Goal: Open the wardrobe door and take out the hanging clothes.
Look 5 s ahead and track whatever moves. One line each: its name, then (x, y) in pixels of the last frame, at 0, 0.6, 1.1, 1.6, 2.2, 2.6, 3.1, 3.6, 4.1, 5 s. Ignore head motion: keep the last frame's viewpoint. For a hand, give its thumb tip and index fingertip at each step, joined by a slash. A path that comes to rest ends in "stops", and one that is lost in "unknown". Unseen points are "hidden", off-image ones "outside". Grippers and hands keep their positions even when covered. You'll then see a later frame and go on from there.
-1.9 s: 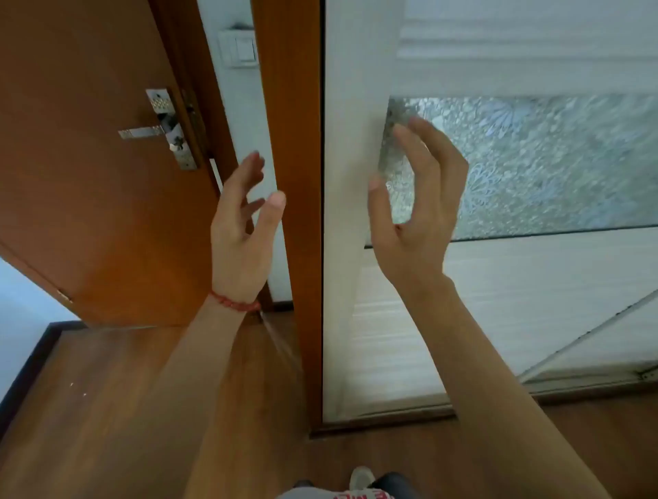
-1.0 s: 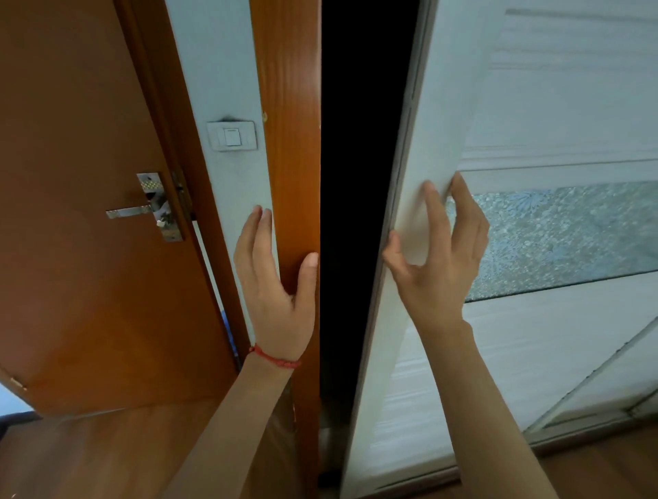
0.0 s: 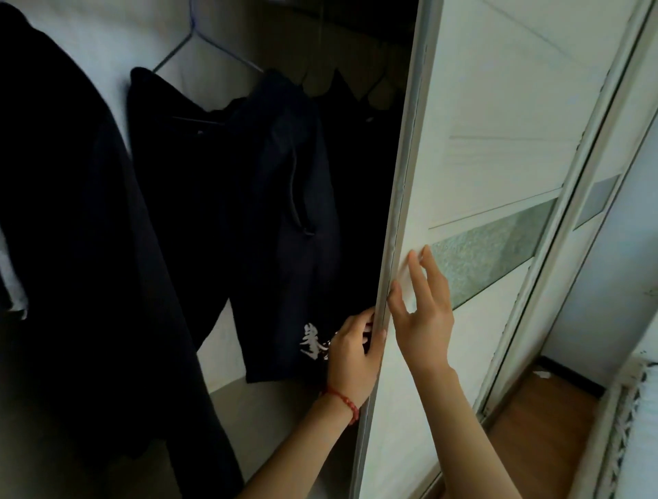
white sliding wardrobe door: (483, 252) (529, 226) (531, 236) stops
black shirt on blue hanger: hidden (402, 218) (402, 218) (386, 189) (387, 160) (410, 155) (385, 270) outside outside hidden
mauve T-shirt on blue hanger: hidden (394, 214) (394, 214) (394, 214) (386, 207) (404, 206) (435, 289) (492, 473) hidden hidden
left hand: (394, 324)/(381, 305) (386, 163)/(380, 148) (369, 97)/(352, 71) (337, 95)/(331, 98) (335, 87)/(337, 97) (359, 83)/(351, 94) (373, 165)/(357, 186) (381, 322)/(330, 353) unknown
right hand: (394, 279)/(409, 250) (457, 253)/(469, 229) (473, 246)/(482, 227) (429, 103)/(434, 85) (403, 102)/(403, 108) (416, 101)/(408, 112) (448, 187)/(451, 212) (555, 383)/(561, 449) unknown

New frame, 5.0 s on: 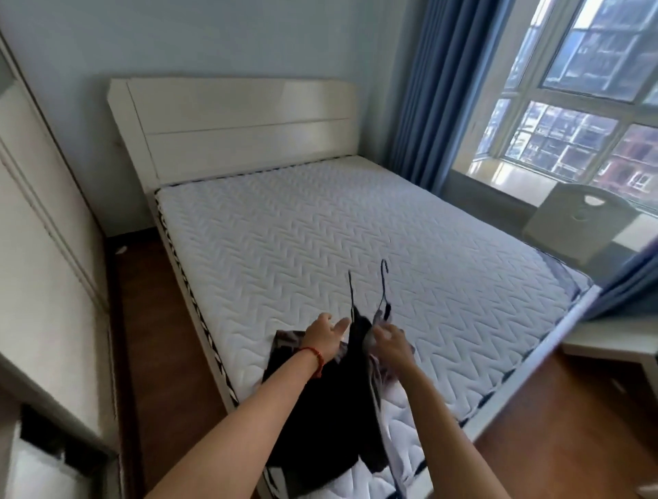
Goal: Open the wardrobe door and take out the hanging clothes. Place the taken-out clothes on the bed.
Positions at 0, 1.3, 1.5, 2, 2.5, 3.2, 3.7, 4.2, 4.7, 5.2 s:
navy shorts on purple hanger: hidden hidden hidden hidden hidden hidden outside outside (110, 386) (258, 494)

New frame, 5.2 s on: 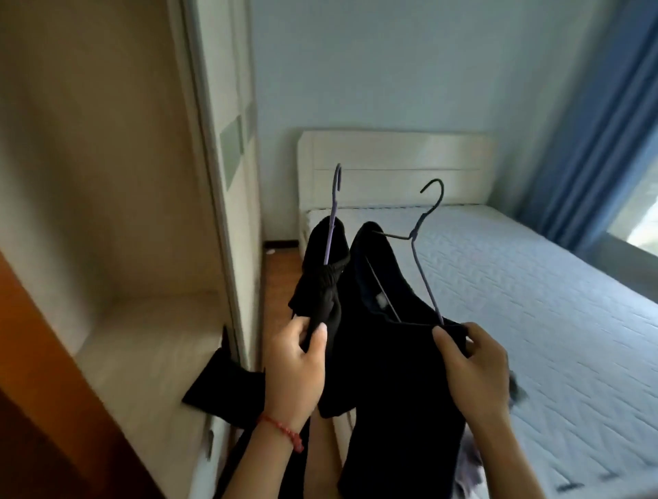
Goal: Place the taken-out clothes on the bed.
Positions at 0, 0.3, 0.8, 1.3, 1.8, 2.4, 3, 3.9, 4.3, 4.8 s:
navy shorts on purple hanger: (396, 381) (526, 458) outside outside outside outside outside outside outside outside
black drawstring pants on purple hanger: (303, 412) (371, 433) (502, 444) (457, 395) (447, 403) (484, 370) stops
left hand: (322, 318)/(325, 342) (459, 354)/(465, 376) outside (578, 313)/(568, 320) (573, 329)/(551, 324) outside outside outside outside outside
right hand: (433, 327)/(437, 345) (621, 415)/(629, 441) outside outside outside outside outside outside outside outside

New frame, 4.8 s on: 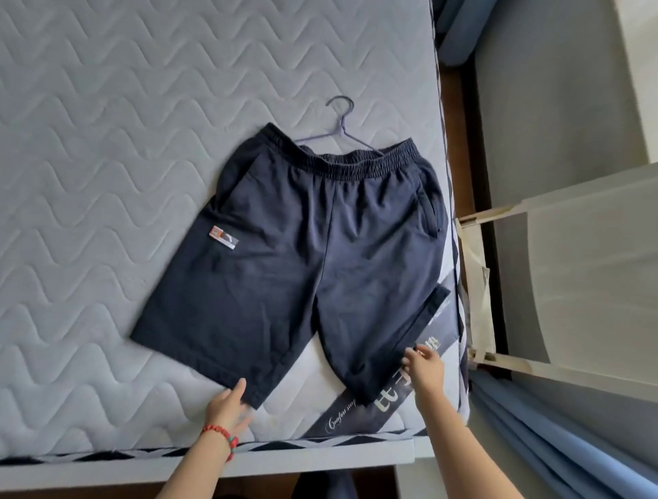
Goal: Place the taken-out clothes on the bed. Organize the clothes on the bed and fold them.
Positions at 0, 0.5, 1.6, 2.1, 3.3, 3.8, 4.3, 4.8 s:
navy shorts on purple hanger: (314, 262) (323, 272) (321, 285) (60, 328) stops
left hand: (248, 381)/(252, 391) (272, 383)/(272, 389) (192, 408)/(202, 401) (147, 440)/(157, 436) outside outside outside outside
right hand: (404, 354)/(408, 348) (421, 392)/(418, 405) (370, 408)/(371, 422) (307, 422)/(306, 423) outside outside outside outside

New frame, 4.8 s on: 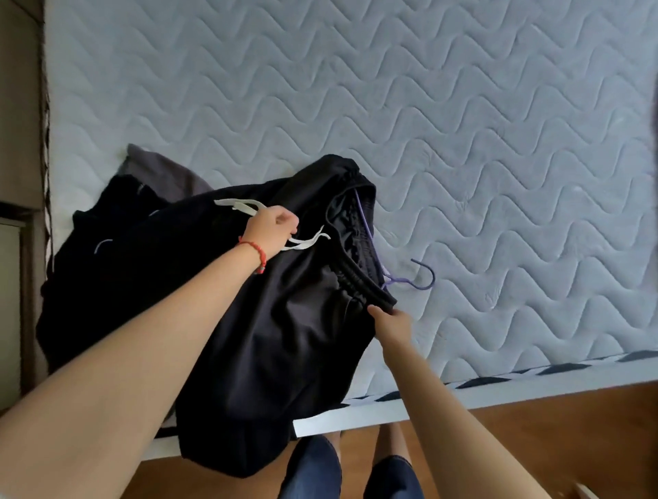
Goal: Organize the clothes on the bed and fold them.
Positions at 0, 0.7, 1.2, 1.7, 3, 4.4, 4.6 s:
black drawstring pants on purple hanger: (252, 309) (249, 303) (253, 306) (253, 293) (346, 292) hidden hidden
left hand: (295, 220)/(300, 224) (257, 303)/(266, 306) (282, 283)/(290, 278) (388, 272)/(371, 274) unknown
right hand: (370, 309)/(368, 307) (375, 302)/(371, 297) (397, 286)/(385, 289) (376, 330)/(364, 323) outside unknown

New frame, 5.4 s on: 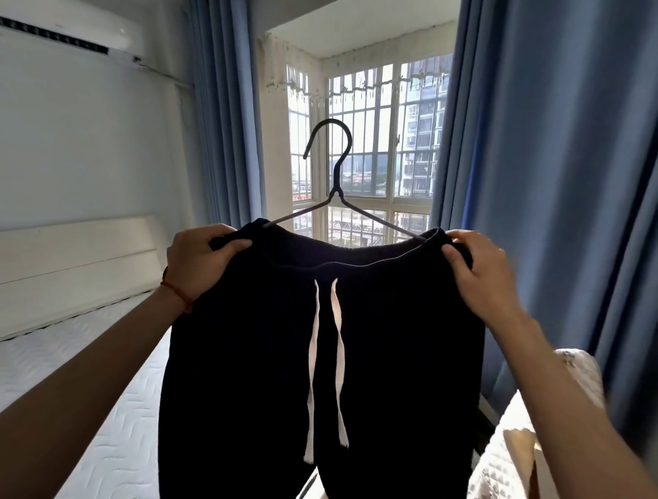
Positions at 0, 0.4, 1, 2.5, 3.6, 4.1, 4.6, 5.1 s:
black drawstring pants on purple hanger: (324, 370) (326, 373) (343, 358) (431, 370) (413, 372) (322, 353) (276, 349) (243, 337)
left hand: (249, 236)/(245, 236) (256, 229)/(251, 229) (285, 220)/(276, 225) (320, 261)/(325, 258) (293, 262)/(295, 255) (264, 301)/(261, 305) (227, 324)/(223, 328) (182, 312)/(175, 315)
right hand: (444, 245)/(444, 235) (441, 240)/(441, 237) (473, 249)/(472, 244) (587, 244)/(596, 239) (496, 231)/(502, 229) (356, 264)/(360, 261) (298, 288)/(298, 284) (252, 287)/(249, 285)

